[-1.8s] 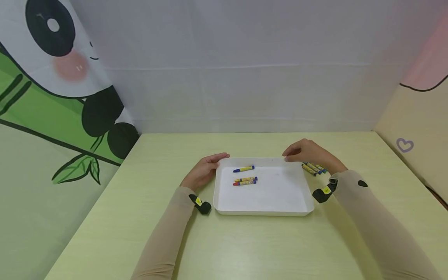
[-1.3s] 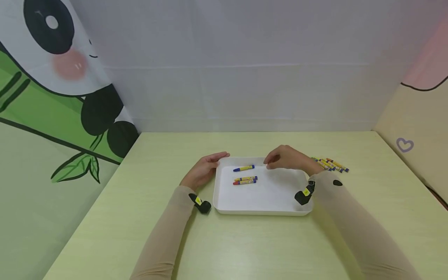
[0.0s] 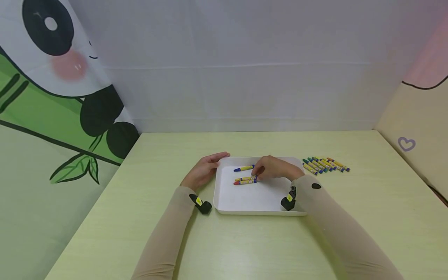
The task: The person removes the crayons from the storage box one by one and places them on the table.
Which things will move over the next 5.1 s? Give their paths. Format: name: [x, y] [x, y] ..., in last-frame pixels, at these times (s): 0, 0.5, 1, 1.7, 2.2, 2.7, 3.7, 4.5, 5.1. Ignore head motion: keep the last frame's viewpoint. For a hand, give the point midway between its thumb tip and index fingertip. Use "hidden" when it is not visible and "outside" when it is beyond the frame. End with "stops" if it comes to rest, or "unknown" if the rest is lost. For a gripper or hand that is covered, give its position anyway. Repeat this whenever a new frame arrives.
yellow crayon: [246, 178] [246, 178] [248, 177] [254, 171] [264, 163] [280, 155] [312, 154] [333, 157] [343, 162]
right hand: [249, 177] [249, 178] [250, 176] [258, 171] [268, 165] [284, 159] [313, 160] [334, 162] [342, 166]

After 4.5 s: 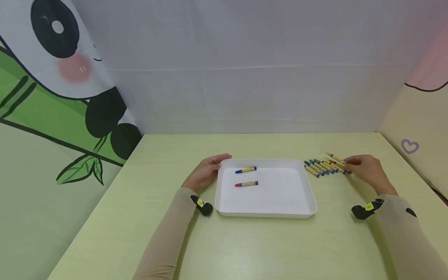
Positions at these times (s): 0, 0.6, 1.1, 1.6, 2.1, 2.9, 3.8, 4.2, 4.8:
yellow crayon: [336, 159] [345, 164] [346, 166] [346, 166] [348, 162] stops
right hand: [336, 163] [344, 168] [346, 171] [345, 170] [340, 163] [306, 148] [265, 155] [255, 161] [249, 167]

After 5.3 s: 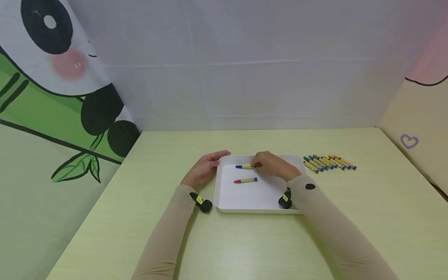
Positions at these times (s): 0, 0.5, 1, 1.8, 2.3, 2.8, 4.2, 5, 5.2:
blue crayon: [246, 166] [246, 168] [247, 168] [257, 158] [272, 153] [287, 152] [311, 166] [311, 173] [311, 173]
right hand: [247, 169] [246, 170] [248, 169] [259, 161] [274, 157] [288, 155] [308, 173] stops

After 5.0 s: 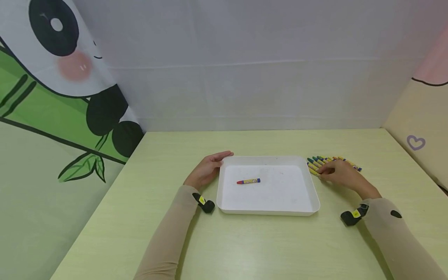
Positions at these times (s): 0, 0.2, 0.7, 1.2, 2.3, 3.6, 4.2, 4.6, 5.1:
red crayon: [249, 181] [249, 181] [249, 181] [249, 181] [249, 181] [249, 180] [248, 180] [248, 176] [253, 170]
right hand: [312, 175] [311, 175] [310, 172] [303, 161] [261, 166] [249, 181] [248, 180] [249, 176] [254, 171]

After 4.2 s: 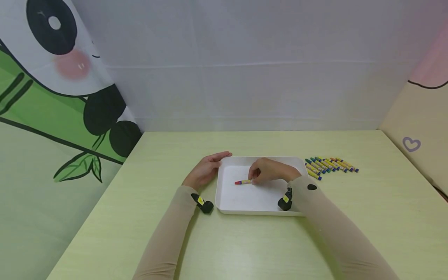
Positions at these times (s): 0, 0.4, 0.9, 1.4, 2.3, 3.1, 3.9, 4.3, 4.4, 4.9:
red crayon: [246, 182] [246, 178] [251, 172] [264, 164] [292, 158] [324, 155] [350, 160] [356, 164] [356, 164] hidden
right hand: [246, 182] [246, 178] [252, 173] [265, 168] [293, 162] [323, 159] [348, 165] [353, 168] [353, 169] unknown

